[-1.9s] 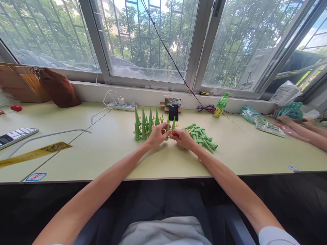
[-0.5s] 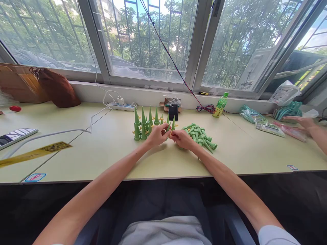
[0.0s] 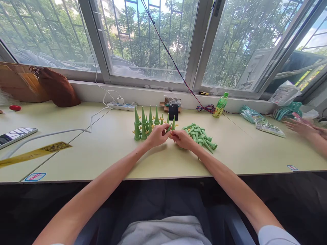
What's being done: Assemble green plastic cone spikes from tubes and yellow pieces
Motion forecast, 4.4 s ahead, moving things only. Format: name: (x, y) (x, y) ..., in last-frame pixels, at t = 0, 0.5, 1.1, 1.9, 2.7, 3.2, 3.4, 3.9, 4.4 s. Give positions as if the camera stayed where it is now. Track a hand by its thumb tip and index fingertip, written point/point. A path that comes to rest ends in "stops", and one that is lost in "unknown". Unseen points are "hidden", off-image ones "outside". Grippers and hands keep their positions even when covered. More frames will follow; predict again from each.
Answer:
green plastic cone: (168, 131) (166, 129) (166, 130) (166, 131) (161, 128) (159, 128) (158, 127) (157, 127) (157, 125)
left hand: (171, 132)/(169, 133) (169, 127)/(169, 128) (170, 128)/(169, 128) (170, 129)/(169, 130) (164, 122)/(161, 127) (164, 127)/(163, 126) (163, 125)/(163, 125) (161, 122)/(162, 122) (161, 121)/(162, 121)
right hand: (171, 136)/(174, 140) (169, 136)/(171, 135) (171, 133)/(172, 136) (171, 134)/(173, 136) (173, 129)/(174, 133) (173, 129)/(176, 135) (173, 129)/(176, 135) (173, 129)/(177, 136) (173, 131)/(175, 135)

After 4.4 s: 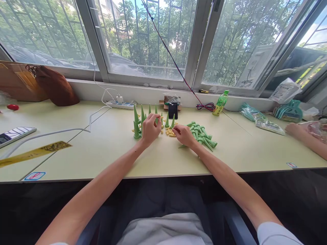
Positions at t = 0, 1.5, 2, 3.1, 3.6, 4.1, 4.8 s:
green plastic cone: hidden hidden hidden (187, 142) (185, 143) (182, 143) (178, 143)
left hand: (161, 119)/(162, 119) (176, 146)/(177, 149) (177, 145)/(178, 148) (174, 145)/(174, 147) (180, 146)/(177, 146) (179, 147)/(176, 147) (173, 146)/(172, 146)
right hand: (173, 129)/(174, 134) (169, 142)/(164, 135) (170, 141)/(168, 138) (186, 123)/(185, 126) (185, 124)/(184, 127) (182, 126)/(181, 129) (179, 130)/(177, 132)

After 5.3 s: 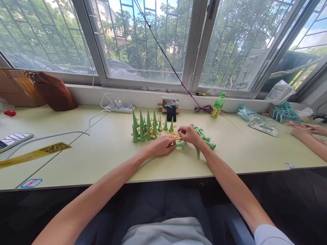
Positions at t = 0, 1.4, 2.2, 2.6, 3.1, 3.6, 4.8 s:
green plastic cone: (179, 144) (171, 131) (171, 133) stops
small yellow plastic piece: hidden (179, 136) (180, 135) (178, 136) (177, 132) (174, 127) (173, 130)
left hand: (175, 146)/(174, 147) (175, 131)/(171, 133) (175, 133)/(171, 128) (175, 134)/(173, 125) (174, 134)/(170, 125) stops
right hand: (179, 133)/(178, 134) (179, 138)/(179, 138) (178, 138)/(179, 135) (177, 138)/(180, 136) (177, 133)/(178, 131) (174, 129)/(177, 125) (173, 130)/(175, 127)

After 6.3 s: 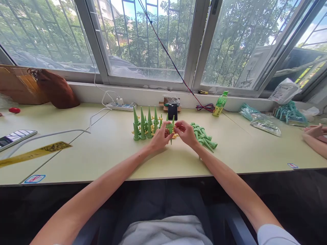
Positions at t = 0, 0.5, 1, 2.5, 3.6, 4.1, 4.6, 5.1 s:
right hand: (174, 128)/(176, 127) (174, 129)/(175, 128) (173, 128)/(175, 128) (174, 130)/(173, 128) (173, 129)/(174, 132) (173, 128)/(176, 135) stops

